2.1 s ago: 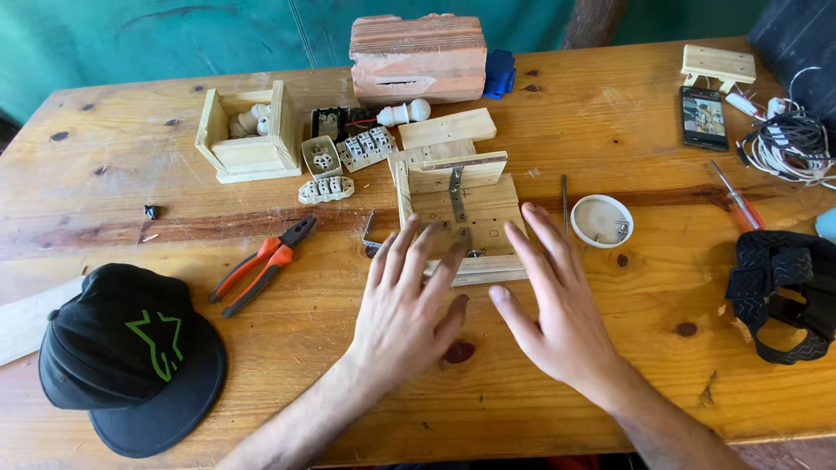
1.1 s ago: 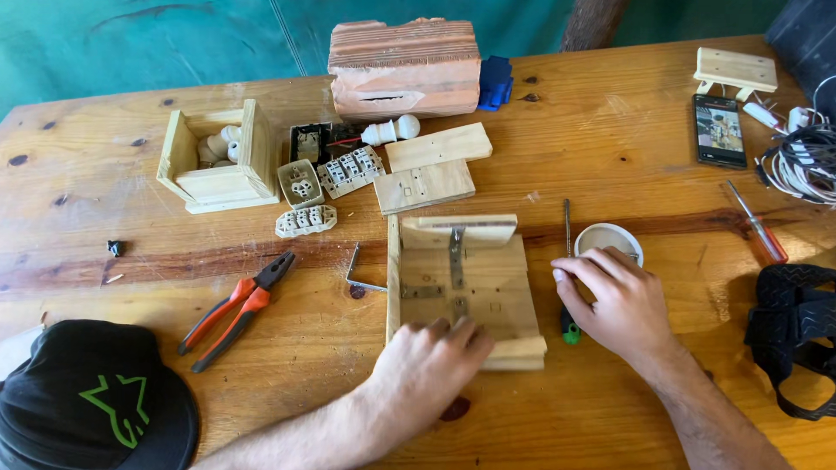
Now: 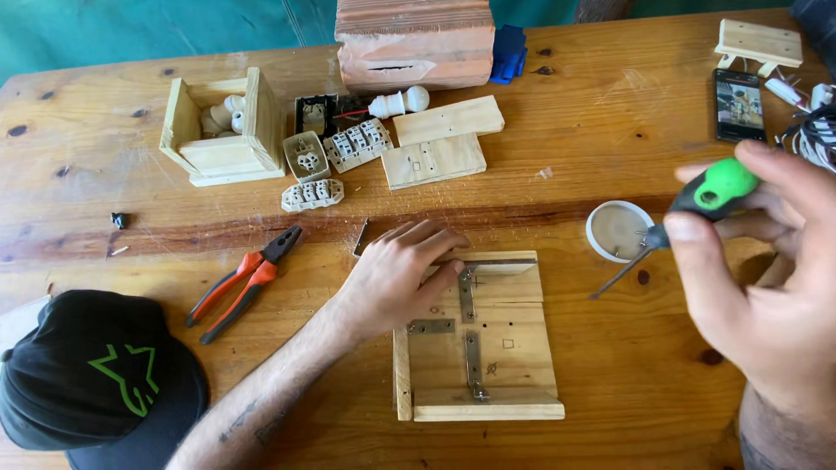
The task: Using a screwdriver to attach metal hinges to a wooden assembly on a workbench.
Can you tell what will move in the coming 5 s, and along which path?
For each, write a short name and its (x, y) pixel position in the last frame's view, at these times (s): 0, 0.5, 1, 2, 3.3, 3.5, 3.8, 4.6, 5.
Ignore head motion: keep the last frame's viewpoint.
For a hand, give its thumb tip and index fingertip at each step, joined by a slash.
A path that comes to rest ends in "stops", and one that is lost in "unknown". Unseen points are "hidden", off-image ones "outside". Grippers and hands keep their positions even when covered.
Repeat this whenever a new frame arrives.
green and black screwdriver: (666, 232) (508, 255) (494, 252) (482, 256) (495, 237) (491, 245) stops
left hand: (460, 263)/(462, 245) (458, 268)/(458, 261) (458, 267)/(460, 258) (393, 210)/(406, 197) (497, 274)/(512, 243) (506, 286)/(498, 240) (492, 272)/(494, 254) (489, 274)/(498, 261) (493, 279)/(501, 255)
right hand: (679, 215)/(748, 154) (530, 272)/(543, 226) (511, 264)/(523, 221) (502, 269)/(515, 249) (512, 246)/(518, 231) (500, 260)/(506, 235) (511, 243)/(504, 211) (511, 248)/(501, 221) (515, 249)/(508, 217)

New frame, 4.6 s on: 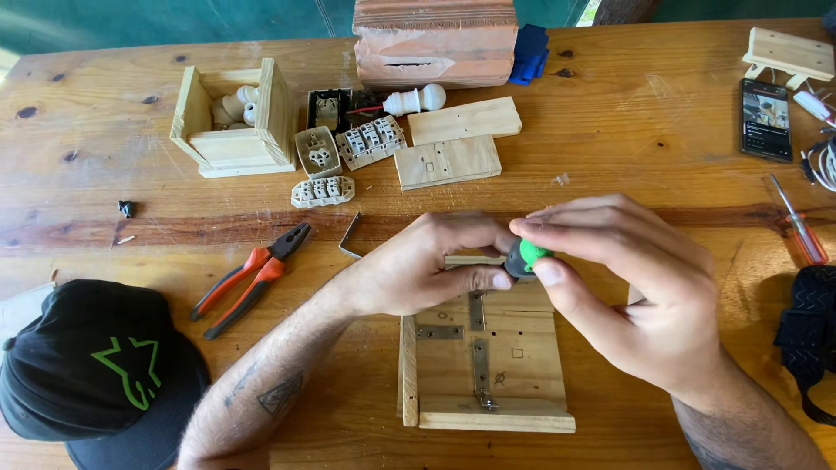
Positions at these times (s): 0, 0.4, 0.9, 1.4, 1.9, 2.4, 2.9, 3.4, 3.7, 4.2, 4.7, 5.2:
green and black screwdriver: (520, 262) (521, 260) (518, 268) (522, 263) (523, 268) (515, 272) (526, 263) (616, 303) (602, 318) (621, 247) (652, 198) (541, 315)
left hand: (509, 285)/(517, 272) (512, 291)/(521, 265) (513, 294)/(522, 274) (509, 276)/(523, 265) (511, 285)/(528, 272) (515, 310)/(508, 272) (502, 309)/(525, 256) (491, 267)/(501, 254) (487, 265)/(501, 251) (484, 268)/(498, 259) stops
right hand: (536, 260)/(527, 232) (539, 262)/(534, 228) (539, 265)/(518, 247) (548, 257)/(530, 228) (544, 266)/(536, 253) (529, 285)/(523, 266) (532, 264)/(538, 223) (496, 297)/(496, 300) (483, 305)/(487, 304) (594, 249)/(587, 231) (619, 212)/(629, 207) (622, 281)/(607, 321)

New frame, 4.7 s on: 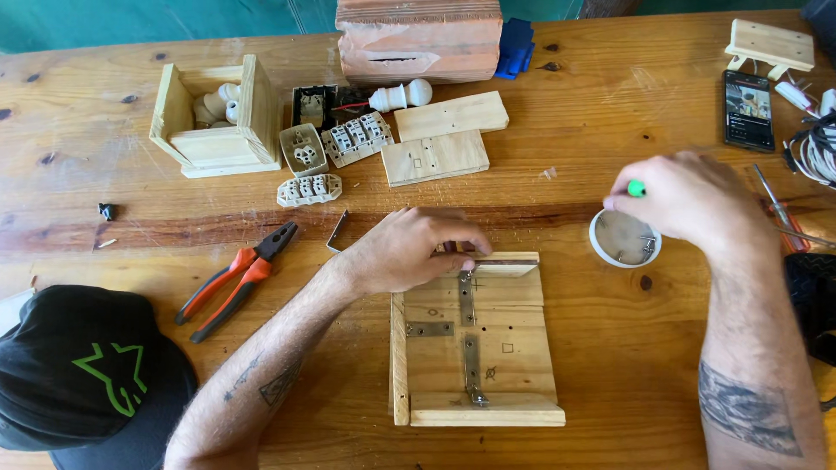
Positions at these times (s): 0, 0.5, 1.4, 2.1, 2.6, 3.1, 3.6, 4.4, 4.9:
green and black screwdriver: (637, 189) (526, 309) (493, 314) (510, 281) (504, 287) (490, 301) (494, 292) (493, 303) (497, 308)
left hand: (474, 264)/(488, 254) (474, 263)/(491, 255) (476, 262)/(490, 254) (492, 311)/(517, 283) (495, 315)/(504, 289) (497, 344)/(495, 303) (487, 315)/(492, 298) (477, 320)/(522, 294) (478, 306)/(516, 290)
right hand: (606, 204)/(616, 199) (605, 273)/(592, 313) (568, 312)/(555, 334) (532, 285)/(520, 256) (516, 294)/(509, 255) (502, 308)/(492, 283) (488, 307)/(497, 275) (500, 326)/(496, 285) (520, 324)/(503, 287)

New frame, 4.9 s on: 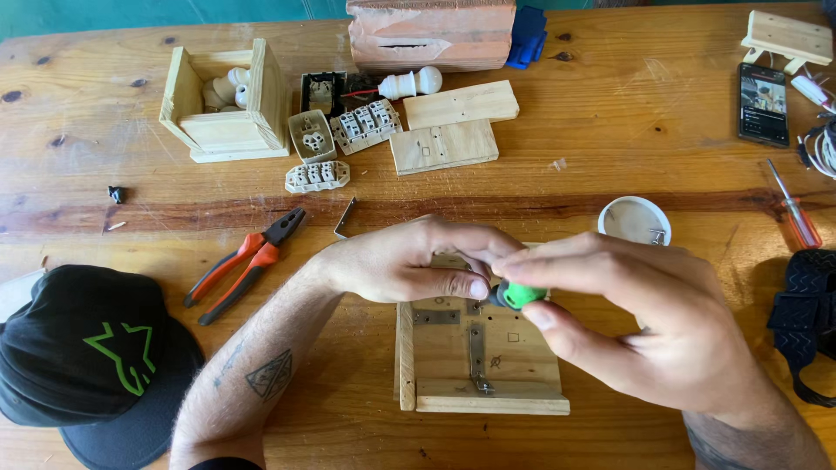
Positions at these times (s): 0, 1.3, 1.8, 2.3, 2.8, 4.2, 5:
green and black screwdriver: (509, 294) (505, 287) (503, 294) (500, 294) (511, 280) (600, 320) (644, 198)
small wooden panel with L-bracket: (457, 261) (457, 261) (457, 261) (457, 261) (457, 261) (457, 261) (492, 254)
left hand: (488, 293)/(526, 278) (496, 312)/(516, 250) (494, 300)/(518, 269) (501, 328)/(498, 269) (501, 314)/(511, 281) (479, 262)/(491, 247) (477, 273)/(490, 236)
right hand: (531, 310)/(516, 273) (517, 292)/(511, 277) (509, 302)/(516, 286) (516, 299)/(493, 279) (505, 295)/(510, 249) (493, 307)/(482, 309) (628, 224)/(622, 219)

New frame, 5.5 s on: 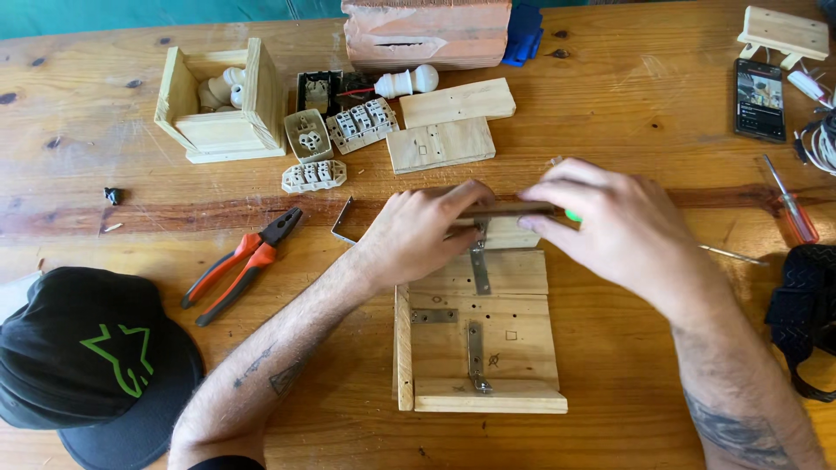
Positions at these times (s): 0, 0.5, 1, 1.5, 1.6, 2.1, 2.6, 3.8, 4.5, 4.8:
wooden base assembly with metal brackets: (478, 332) (478, 332) (478, 332) (470, 344) (470, 347) (478, 345) (458, 257) (456, 221) stops
green and black screwdriver: (575, 215) (677, 247) (596, 228) (590, 184) (594, 179) (610, 171) (672, 184) (620, 355) (647, 345) (595, 307)
small wooden panel with L-bracket: (489, 225) (484, 222) (548, 218) (533, 192) (536, 189) (548, 178) (589, 155) (466, 363) (461, 332) (474, 329)
left hand: (473, 231)/(484, 202) (478, 211)/(487, 191) (433, 229)/(405, 213) (421, 266)/(419, 242) (432, 251)/(439, 236) (432, 265)/(455, 253) (431, 194)/(442, 176) (452, 235)/(442, 235) (421, 221)/(415, 199) (453, 343)/(459, 332)
right hand: (528, 231)/(529, 199) (503, 262)/(509, 254) (562, 234)/(577, 225) (561, 196)/(565, 174) (566, 192)/(568, 179) (577, 184)/(580, 166) (615, 174)/(630, 167) (495, 383)/(500, 391) (464, 379)/(467, 337) (712, 309)/(723, 349)

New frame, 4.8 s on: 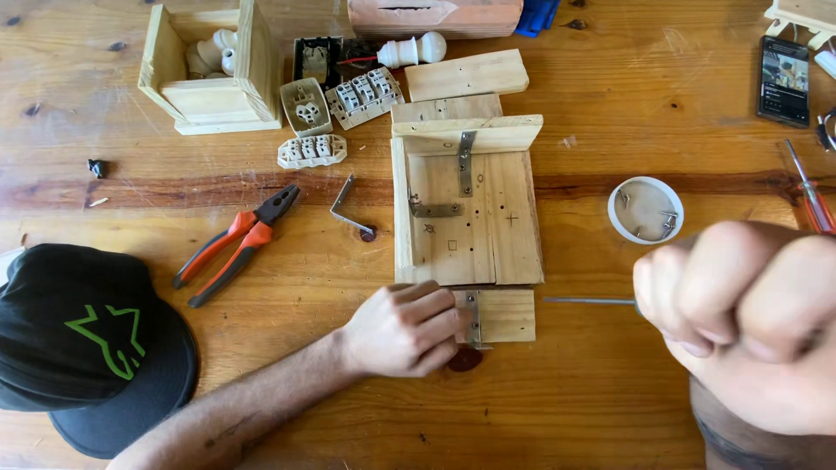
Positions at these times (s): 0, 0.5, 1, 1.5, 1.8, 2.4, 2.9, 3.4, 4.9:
green and black screwdriver: (627, 303) (522, 277) (514, 280) (544, 302) (559, 302) (545, 286) (554, 290) (559, 294) (568, 306)
left hand: (459, 330)/(466, 318) (482, 349)/(488, 321) stops
right hand: (772, 312)/(774, 355) (710, 238)/(633, 317) (671, 249)/(614, 325) (548, 334)/(548, 274) (557, 338)/(596, 269) (566, 313)/(574, 263) (616, 303)/(585, 269) (615, 312)/(602, 264) (610, 335)/(602, 281)

